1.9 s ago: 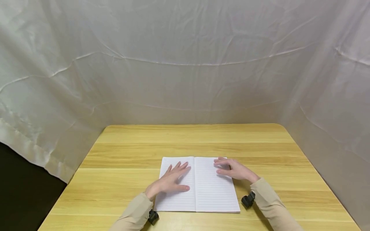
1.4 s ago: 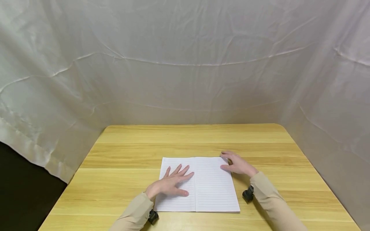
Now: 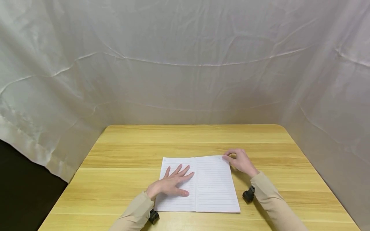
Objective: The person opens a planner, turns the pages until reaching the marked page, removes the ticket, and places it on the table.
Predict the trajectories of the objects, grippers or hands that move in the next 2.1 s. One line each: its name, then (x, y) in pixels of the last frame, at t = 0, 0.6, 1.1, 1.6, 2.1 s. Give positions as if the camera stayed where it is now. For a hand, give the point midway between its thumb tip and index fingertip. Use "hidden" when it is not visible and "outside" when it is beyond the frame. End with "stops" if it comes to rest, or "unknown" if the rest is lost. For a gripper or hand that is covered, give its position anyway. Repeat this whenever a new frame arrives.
right hand: (224, 158) (217, 164) (213, 171) (209, 173) (208, 171)

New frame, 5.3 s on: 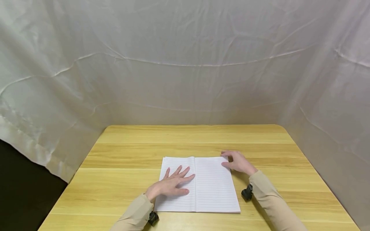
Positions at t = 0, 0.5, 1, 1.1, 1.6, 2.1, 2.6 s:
right hand: (222, 159) (224, 160) (224, 156) (223, 155) (221, 160) (216, 162) (211, 164)

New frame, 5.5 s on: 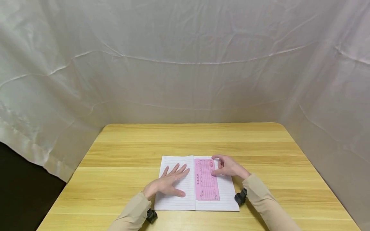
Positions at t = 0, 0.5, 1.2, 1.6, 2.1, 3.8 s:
pink paper ticket: (206, 180) (206, 180) (207, 179) (201, 179) (203, 178) (239, 166)
right hand: (213, 166) (212, 167) (214, 169) (213, 168) (214, 165) (243, 159)

